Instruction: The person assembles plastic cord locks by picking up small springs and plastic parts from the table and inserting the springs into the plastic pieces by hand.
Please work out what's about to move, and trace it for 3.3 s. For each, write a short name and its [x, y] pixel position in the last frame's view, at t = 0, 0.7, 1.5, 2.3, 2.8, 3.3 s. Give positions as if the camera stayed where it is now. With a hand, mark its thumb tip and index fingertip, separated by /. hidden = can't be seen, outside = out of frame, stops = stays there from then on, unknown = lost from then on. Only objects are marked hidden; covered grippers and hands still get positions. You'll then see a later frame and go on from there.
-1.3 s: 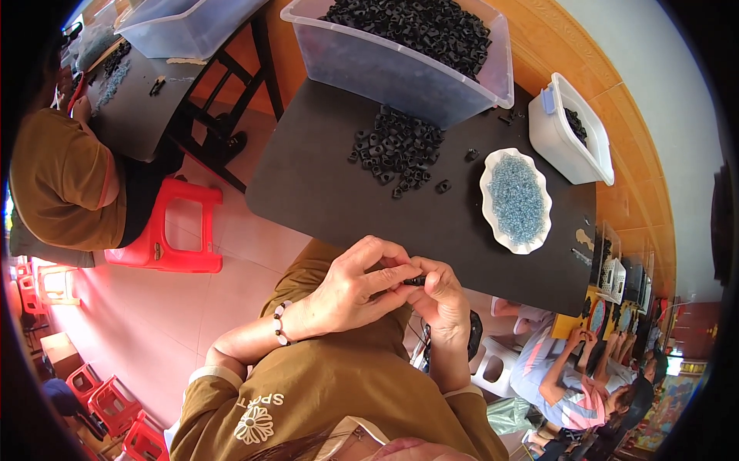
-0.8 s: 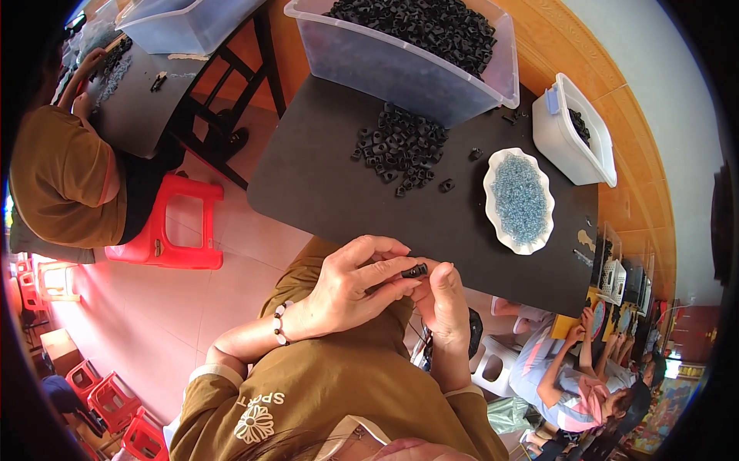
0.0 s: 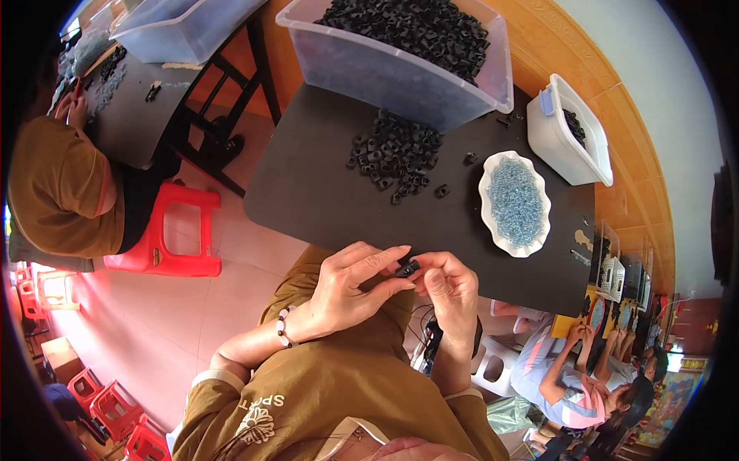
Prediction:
black plastic cord lock housing: [441, 190] [441, 190] [436, 212] [405, 249] [399, 255] [402, 255]
left hand: [403, 283]/[408, 247] [396, 264]/[401, 254] stops
right hand: [426, 268]/[415, 263] [594, 144]/[595, 138] [443, 213]/[440, 206] [468, 232]/[474, 219] [502, 207]/[505, 203] [513, 211]/[515, 211]

